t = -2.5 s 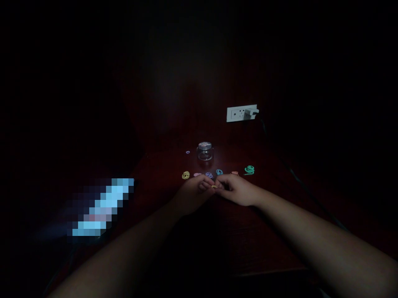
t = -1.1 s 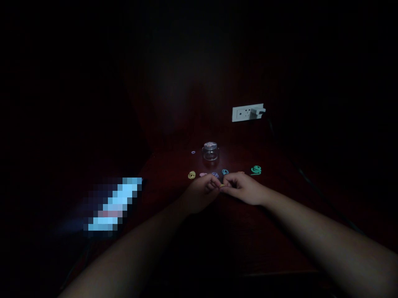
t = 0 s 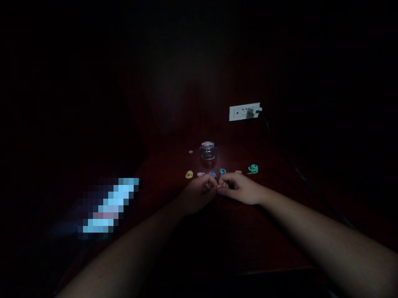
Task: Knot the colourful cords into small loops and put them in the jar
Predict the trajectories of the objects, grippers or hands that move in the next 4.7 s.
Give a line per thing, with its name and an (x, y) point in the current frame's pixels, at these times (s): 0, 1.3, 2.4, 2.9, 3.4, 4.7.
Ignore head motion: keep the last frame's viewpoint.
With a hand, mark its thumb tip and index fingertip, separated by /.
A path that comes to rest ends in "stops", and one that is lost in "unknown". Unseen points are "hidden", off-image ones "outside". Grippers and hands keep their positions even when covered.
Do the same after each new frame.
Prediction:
left hand: (220, 190)/(217, 191) (220, 191)/(218, 192) (221, 190)/(217, 190) (220, 189)/(220, 187) (219, 191)/(223, 185) (221, 194)/(225, 187)

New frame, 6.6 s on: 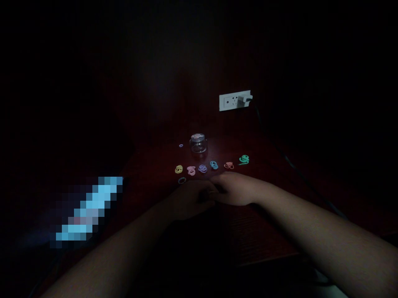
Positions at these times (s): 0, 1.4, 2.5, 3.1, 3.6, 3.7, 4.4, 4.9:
left hand: (212, 204)/(219, 197) (213, 201)/(217, 194) (214, 202)/(218, 196) (214, 205)/(216, 202) (209, 191)/(215, 193) (209, 191)/(215, 193) (210, 194)/(212, 195) (212, 204)/(217, 200)
right hand: (212, 197)/(213, 196) (209, 191)/(213, 184) (210, 194)/(212, 186) (211, 199)/(214, 191) (207, 187)/(212, 184) (207, 187)/(212, 184) (207, 189)/(213, 189) (213, 198)/(215, 195)

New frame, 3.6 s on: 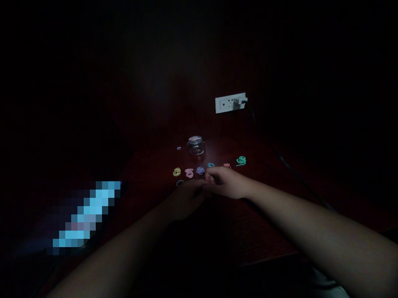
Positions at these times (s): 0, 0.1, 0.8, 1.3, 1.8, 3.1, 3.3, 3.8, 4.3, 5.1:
left hand: (206, 193)/(213, 195) (207, 193)/(213, 195) (207, 196)/(210, 197) (210, 205)/(215, 201) (211, 205)/(213, 201) (212, 205)/(214, 200) (212, 207)/(215, 203) (214, 210)/(217, 203) (213, 207)/(214, 205) (214, 208)/(217, 202)
right hand: (205, 189)/(210, 186) (205, 189)/(210, 186) (205, 191)/(211, 191) (211, 200)/(213, 196) (211, 202)/(212, 197) (210, 200)/(215, 195) (212, 203)/(213, 197) (212, 204)/(210, 196) (211, 202)/(214, 198) (210, 201)/(214, 198)

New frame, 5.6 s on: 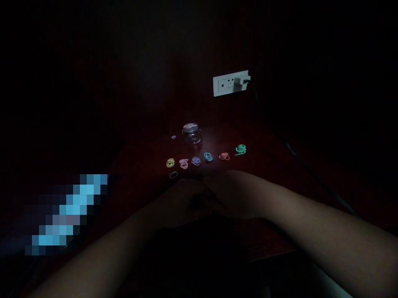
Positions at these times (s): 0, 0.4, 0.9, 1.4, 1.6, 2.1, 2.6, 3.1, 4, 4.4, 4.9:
left hand: (212, 210)/(219, 206) (206, 199)/(212, 194) (202, 184)/(203, 180) (200, 179)/(201, 179) (200, 178)/(200, 179) (200, 179)/(200, 179) (201, 178)/(197, 178) (201, 183)/(196, 183) (203, 181)/(200, 179) stops
right hand: (207, 201)/(206, 194) (205, 193)/(207, 188) (199, 178)/(209, 179) (206, 180)/(208, 180) (206, 179)/(207, 180) (204, 177)/(207, 178) (200, 181)/(208, 183) stops

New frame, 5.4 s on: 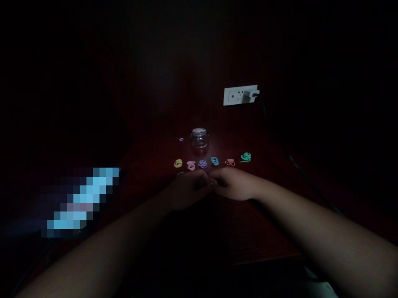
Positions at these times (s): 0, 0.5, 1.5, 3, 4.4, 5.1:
left hand: (212, 189)/(211, 188) (210, 190)/(209, 188) (211, 188)/(210, 188) (208, 182)/(206, 182) stops
right hand: (215, 189)/(217, 191) (215, 190)/(216, 192) (214, 188)/(217, 190) (212, 181)/(215, 182) (209, 184)/(216, 185) (209, 183)/(217, 185)

